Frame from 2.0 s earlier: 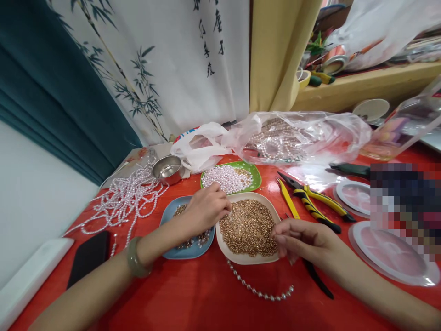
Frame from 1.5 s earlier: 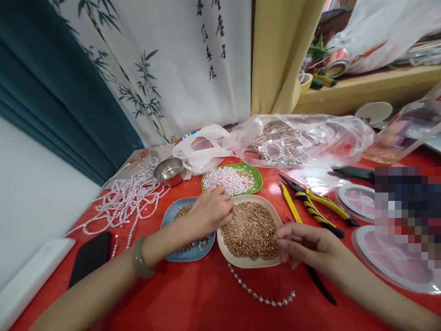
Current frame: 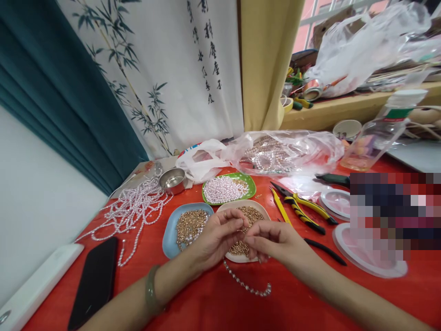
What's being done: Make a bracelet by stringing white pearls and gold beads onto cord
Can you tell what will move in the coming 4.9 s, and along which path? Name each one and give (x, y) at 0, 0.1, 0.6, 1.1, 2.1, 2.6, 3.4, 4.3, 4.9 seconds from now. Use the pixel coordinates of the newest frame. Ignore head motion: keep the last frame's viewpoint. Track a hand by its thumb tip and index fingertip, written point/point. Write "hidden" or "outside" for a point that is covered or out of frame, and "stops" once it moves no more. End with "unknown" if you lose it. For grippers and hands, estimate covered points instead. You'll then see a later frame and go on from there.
pearl and gold bead strand on clear cord: (247, 287) (247, 286) (247, 288) (246, 287) (241, 270) (243, 269) (241, 274) (241, 278) (240, 282)
left hand: (245, 221)/(243, 221) (246, 222)/(243, 220) (246, 225)/(242, 220) (247, 225)/(242, 220) (237, 232)/(239, 230) (234, 217)/(235, 217) (236, 222)/(236, 226) (230, 229)/(233, 231) (238, 212)/(240, 211)
right hand: (242, 239)/(248, 247) (243, 238)/(249, 246) (246, 235)/(252, 244) (246, 234)/(251, 242) (258, 211)/(259, 218) (258, 214)/(260, 222) (254, 219)/(256, 227) (250, 223)/(253, 228) (248, 226)/(252, 233)

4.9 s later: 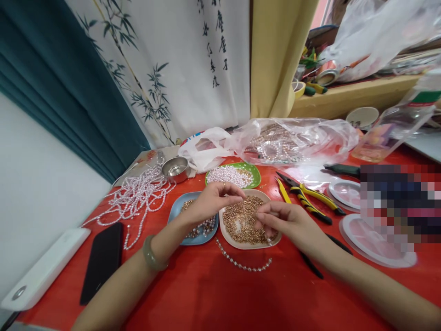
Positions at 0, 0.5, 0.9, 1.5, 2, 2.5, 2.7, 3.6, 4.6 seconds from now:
pearl and gold bead strand on clear cord: (245, 268) (245, 276) (244, 276) (244, 276) (243, 276) (243, 276) (242, 275) (239, 259) (236, 242)
left hand: (243, 200)/(245, 199) (252, 205)/(250, 202) (253, 205)/(250, 202) (253, 207)/(252, 204) (252, 207)/(252, 204) (252, 207)/(253, 204) (253, 209)/(254, 206) (269, 229)/(266, 233) (265, 223)/(274, 223)
right hand: (254, 215)/(258, 222) (251, 221)/(257, 230) (252, 222)/(256, 228) (253, 224)/(256, 230) (250, 224)/(255, 230) (248, 222)/(252, 229) (251, 218)/(253, 225) (270, 204)/(263, 206) (280, 190)/(282, 196)

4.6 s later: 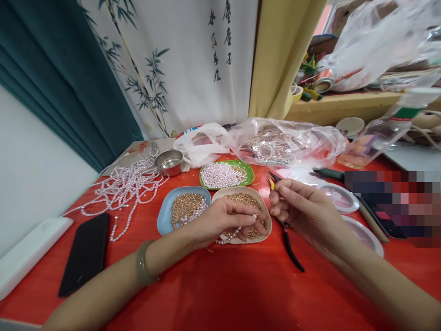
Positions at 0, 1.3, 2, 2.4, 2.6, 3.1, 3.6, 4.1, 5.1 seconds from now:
pearl and gold bead strand on clear cord: (229, 235) (221, 233) (248, 219) (249, 219) (250, 219) stops
left hand: (258, 218)/(266, 219) (254, 219)/(263, 219) (256, 220)/(262, 221) (255, 219)/(262, 219) (255, 219)/(262, 219) (256, 218)/(253, 211) (256, 216)/(253, 211) (258, 217)/(255, 214) (259, 222)/(255, 217)
right hand: (275, 188)/(276, 193) (274, 218)/(264, 222) (274, 219)/(268, 229) (272, 219)/(264, 224) (272, 219)/(263, 223) (274, 219)/(260, 219) (271, 216)/(260, 220) (274, 220)/(265, 228) (272, 223)/(263, 229)

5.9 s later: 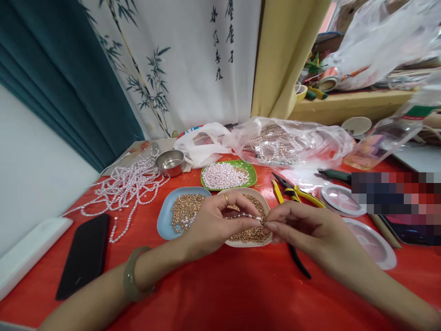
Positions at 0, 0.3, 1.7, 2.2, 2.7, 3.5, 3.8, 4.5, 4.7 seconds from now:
pearl and gold bead strand on clear cord: (245, 215) (244, 216) (238, 220) (242, 215) (248, 217) (245, 215) (246, 220) (254, 216) (253, 217)
right hand: (265, 222)/(265, 229) (265, 222)/(264, 230) (277, 227)/(269, 233) (264, 224)/(263, 230) (261, 227)/(262, 230) (259, 222)/(262, 221) (257, 225)/(264, 230) (262, 215)/(268, 209) (258, 220)/(267, 212)

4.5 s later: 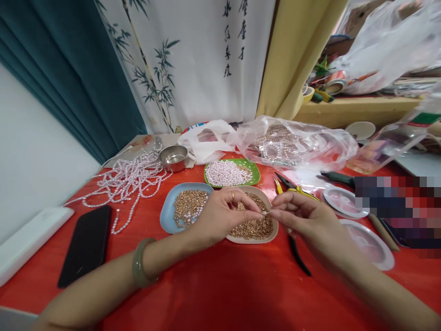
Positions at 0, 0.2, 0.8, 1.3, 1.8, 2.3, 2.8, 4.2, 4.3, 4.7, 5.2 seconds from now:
pearl and gold bead strand on clear cord: (260, 213) (260, 214) (241, 235) (248, 236) (249, 237) (253, 238) (263, 244) (249, 241) (249, 240) (255, 237) (251, 238)
left hand: (264, 215)/(261, 216) (263, 214)/(259, 214) (263, 215)/(262, 210) (257, 213)/(256, 216) (260, 209)/(259, 211) (262, 213)/(260, 218) (258, 216)/(264, 211) (267, 215)/(268, 221) (268, 217)/(270, 225) (269, 220)/(271, 220) (274, 224)/(269, 223)
right hand: (269, 213)/(274, 207) (265, 217)/(273, 210) (270, 205)/(279, 208) (271, 201)/(271, 205) (275, 203)/(272, 210) (280, 204)/(280, 212) (284, 199)/(288, 211) (268, 211)/(272, 220) (268, 211)/(274, 222) (273, 205)/(277, 215) (270, 205)/(273, 214)

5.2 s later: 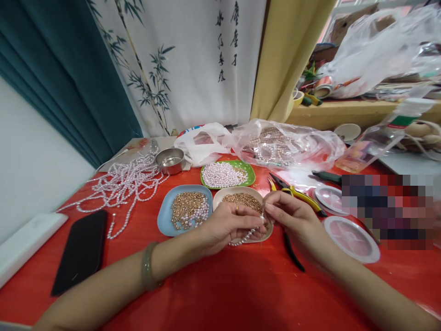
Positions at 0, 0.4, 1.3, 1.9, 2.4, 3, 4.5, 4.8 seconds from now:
pearl and gold bead strand on clear cord: (247, 236) (227, 231) (244, 234) (247, 238) (237, 225) (232, 225) (240, 221) (237, 230)
left hand: (267, 221)/(263, 221) (254, 205)/(249, 205) (257, 208)/(263, 218) (258, 214)/(263, 221) (255, 207)/(256, 210) (249, 203)/(253, 205) (256, 206)/(253, 206) (264, 217)/(261, 221)
right hand: (264, 204)/(267, 212) (249, 219)/(253, 228) (261, 208)/(264, 215) (265, 206)/(266, 215) (262, 209)/(265, 216) (259, 223)/(248, 217) (267, 204)/(267, 218) (269, 208)/(267, 218)

